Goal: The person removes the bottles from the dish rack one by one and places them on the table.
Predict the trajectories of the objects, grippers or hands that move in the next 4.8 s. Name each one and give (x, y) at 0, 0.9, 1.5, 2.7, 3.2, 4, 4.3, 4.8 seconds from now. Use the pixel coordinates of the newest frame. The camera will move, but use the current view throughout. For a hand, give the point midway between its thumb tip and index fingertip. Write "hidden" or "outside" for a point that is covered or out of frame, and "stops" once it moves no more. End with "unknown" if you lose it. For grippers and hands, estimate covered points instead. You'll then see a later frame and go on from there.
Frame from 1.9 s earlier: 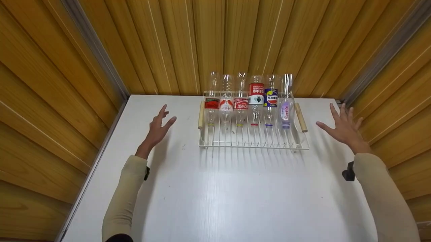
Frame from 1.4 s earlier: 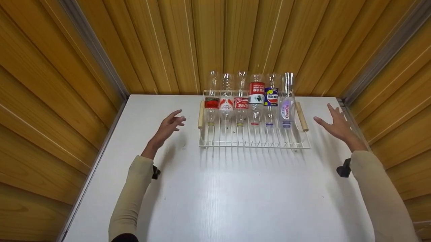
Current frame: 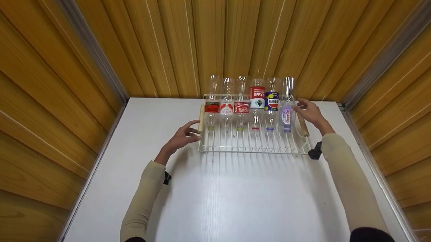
clear bottle with purple label: (288, 107) (288, 107) (287, 106) (289, 99) (278, 102) (255, 122) (254, 128) (246, 137)
left hand: (204, 131) (204, 131) (204, 131) (204, 131) (204, 131) (204, 131) (202, 130) (214, 124)
right hand: (299, 105) (290, 108) (292, 108) (295, 101) (282, 103) (266, 124) (263, 129) (257, 138)

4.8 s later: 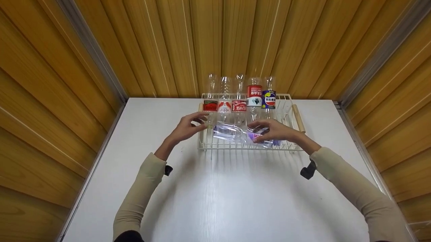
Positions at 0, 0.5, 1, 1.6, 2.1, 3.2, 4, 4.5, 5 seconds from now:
clear bottle with purple label: (244, 135) (240, 141) (238, 143) (241, 141) (231, 135) (205, 113) (180, 107) stops
left hand: (212, 122) (227, 139) (229, 146) (227, 144) (218, 139) (198, 129) (186, 123) (185, 118) (187, 116)
right hand: (254, 135) (251, 142) (250, 142) (263, 128) (284, 113) (304, 117) (304, 122) stops

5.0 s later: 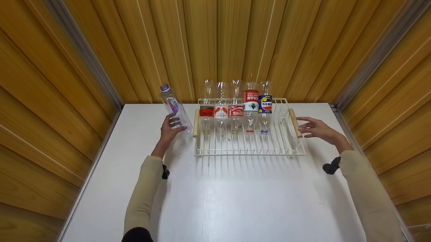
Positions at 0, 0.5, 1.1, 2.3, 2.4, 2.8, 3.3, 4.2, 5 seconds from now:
clear bottle with purple label: (176, 112) (183, 112) (186, 115) stops
left hand: (184, 122) (188, 123) (191, 125) (190, 134) (195, 134) (200, 136) stops
right hand: (301, 126) (300, 127) (300, 127) (301, 126) (301, 127) (301, 126) (304, 117) (275, 114) (270, 117)

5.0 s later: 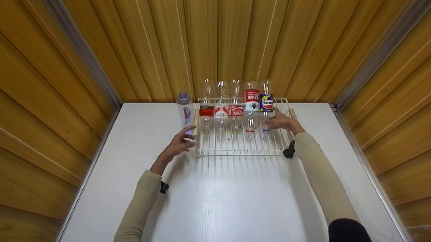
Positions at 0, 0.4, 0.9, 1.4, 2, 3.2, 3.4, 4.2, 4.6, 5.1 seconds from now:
Pepsi bottle with blue and yellow label: (266, 106) (270, 102) (275, 93) (256, 98) (246, 119) (240, 135) (239, 135) (227, 132) (204, 118) (170, 113)
left hand: (200, 137) (200, 136) (200, 136) (200, 136) (200, 137) (221, 141) (225, 141) (212, 138) (193, 130) (176, 129)
right hand: (271, 117) (275, 114) (278, 106) (273, 106) (267, 118) (261, 131) (261, 131) (271, 126) (289, 123) (300, 122)

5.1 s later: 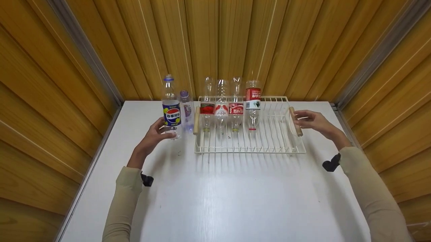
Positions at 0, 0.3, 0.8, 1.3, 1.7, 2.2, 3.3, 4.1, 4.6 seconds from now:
Pepsi bottle with blue and yellow label: (171, 110) (168, 113) (159, 119) (169, 117) (171, 116) stops
left hand: (177, 127) (174, 128) (173, 131) (176, 128) (176, 128) (176, 126) (191, 137) (202, 136) (202, 136)
right hand: (299, 120) (301, 122) (300, 124) (300, 126) (300, 126) (299, 126) (302, 128) (305, 123) (287, 111)

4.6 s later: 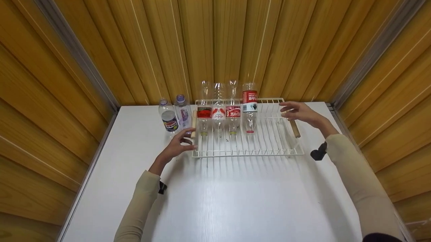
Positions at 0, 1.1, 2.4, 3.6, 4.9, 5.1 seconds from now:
water bottle with red and white mountain label: (250, 106) (250, 105) (267, 90) (245, 123) (235, 138) (234, 138)
left hand: (200, 141) (200, 140) (200, 140) (200, 140) (224, 143) (224, 144)
right hand: (284, 113) (257, 120) (280, 103) (269, 121) (260, 133) (260, 133)

